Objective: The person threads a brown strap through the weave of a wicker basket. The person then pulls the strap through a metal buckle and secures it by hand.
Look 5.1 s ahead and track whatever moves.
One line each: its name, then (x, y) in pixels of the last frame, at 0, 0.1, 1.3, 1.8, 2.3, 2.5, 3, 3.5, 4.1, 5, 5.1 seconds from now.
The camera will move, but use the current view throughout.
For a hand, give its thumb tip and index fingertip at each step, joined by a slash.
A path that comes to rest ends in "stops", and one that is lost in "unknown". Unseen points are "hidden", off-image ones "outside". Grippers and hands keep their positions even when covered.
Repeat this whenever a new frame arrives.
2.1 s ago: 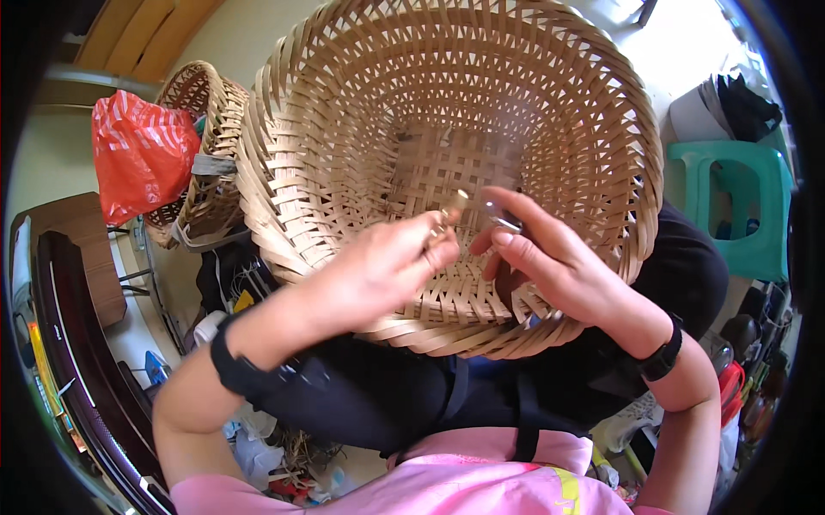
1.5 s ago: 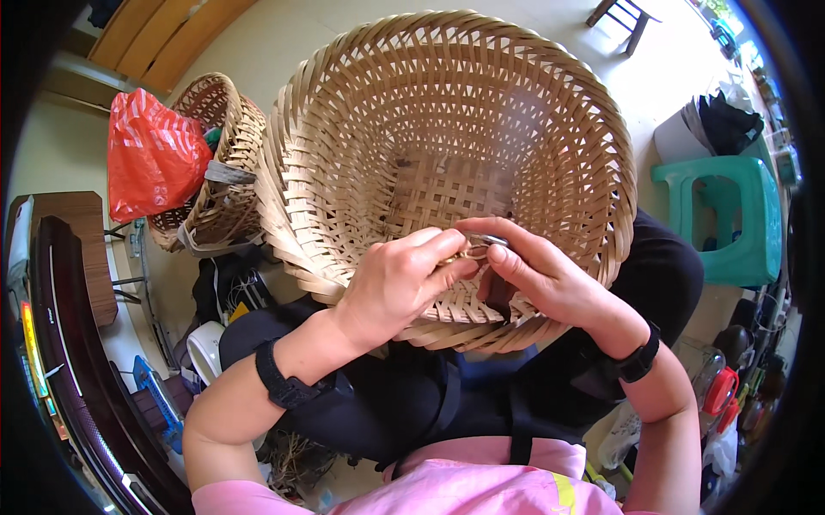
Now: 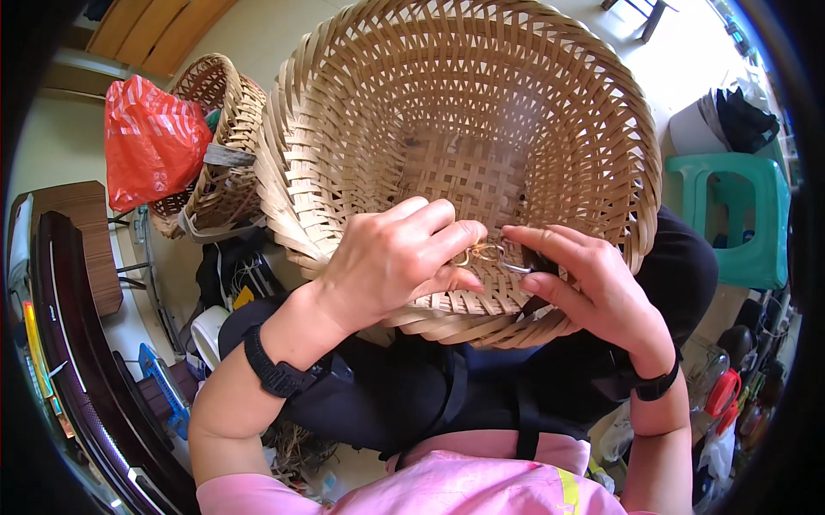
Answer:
large wicker basket: (458, 167) (458, 167) (462, 184) (463, 155) (434, 135) (449, 132) (453, 147) (467, 154) (456, 160) (452, 184) (459, 184)
brown strap with gold clasp: (472, 255) (455, 250) (402, 255) (395, 200) (395, 200) (395, 200) (395, 200) (427, 234) (461, 213) (477, 296) (504, 308)
brown strap with silver buckle: (539, 268) (537, 261) (501, 279) (563, 149) (544, 97) (597, 160) (517, 196) stops
left hand: (476, 279)/(472, 227) (472, 273)/(464, 213) (378, 335)/(378, 271) (426, 82)/(360, 63) (468, 14)/(405, 11) (484, 10)/(411, 16) (501, 42)/(426, 30) (509, 48)/(434, 29) (415, 17)/(375, 31) (388, 115)/(391, 40) (380, 126)/(389, 54)
right hand: (523, 284)/(514, 229) (523, 285)/(519, 222) (512, 347)/(527, 298) (626, 154)/(650, 122) (538, 80)/(532, 79) (593, 175)/(575, 176) (471, 227)/(518, 167) (427, 293)/(449, 311) (507, 235)/(494, 273) (561, 453)/(549, 421) (561, 443)/(550, 431)

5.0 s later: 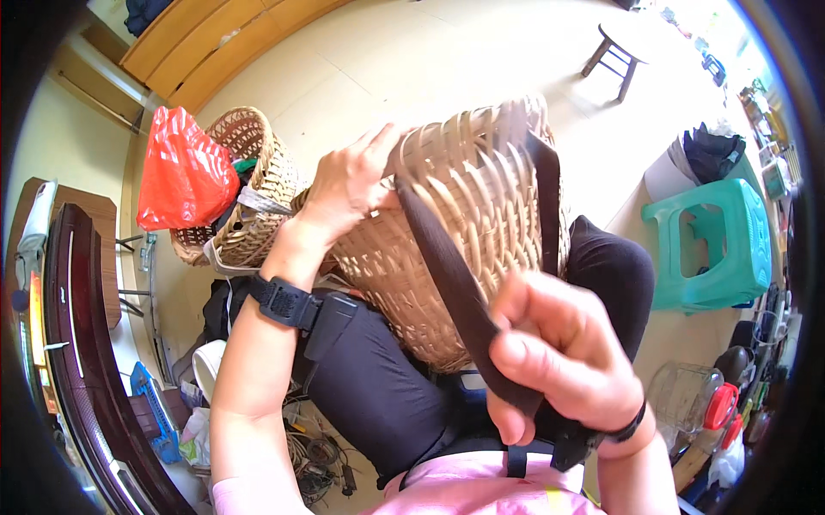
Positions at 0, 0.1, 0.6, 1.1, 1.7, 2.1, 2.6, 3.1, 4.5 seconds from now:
large wicker basket: (445, 232) (450, 233) (437, 221) (429, 214) (406, 260) stops
brown strap with gold clasp: (462, 294) (484, 315) (458, 381) (576, 257) (565, 246) (532, 254) (499, 253) (556, 155) (407, 369)
left hand: (401, 179)/(406, 124) (394, 187)/(403, 134) (337, 161)/(344, 119) (331, 133)/(332, 95) (440, 379)/(432, 351) outside/(615, 512) (489, 440)/(474, 365) (502, 413)/(502, 406) (360, 340)/(397, 335)
right hand: (515, 337)/(509, 337) (531, 382)/(524, 384) outside (741, 408)/(724, 437) (665, 281)/(607, 317) (643, 259)/(604, 271) (610, 264)/(555, 287) (692, 139)/(675, 125) outside

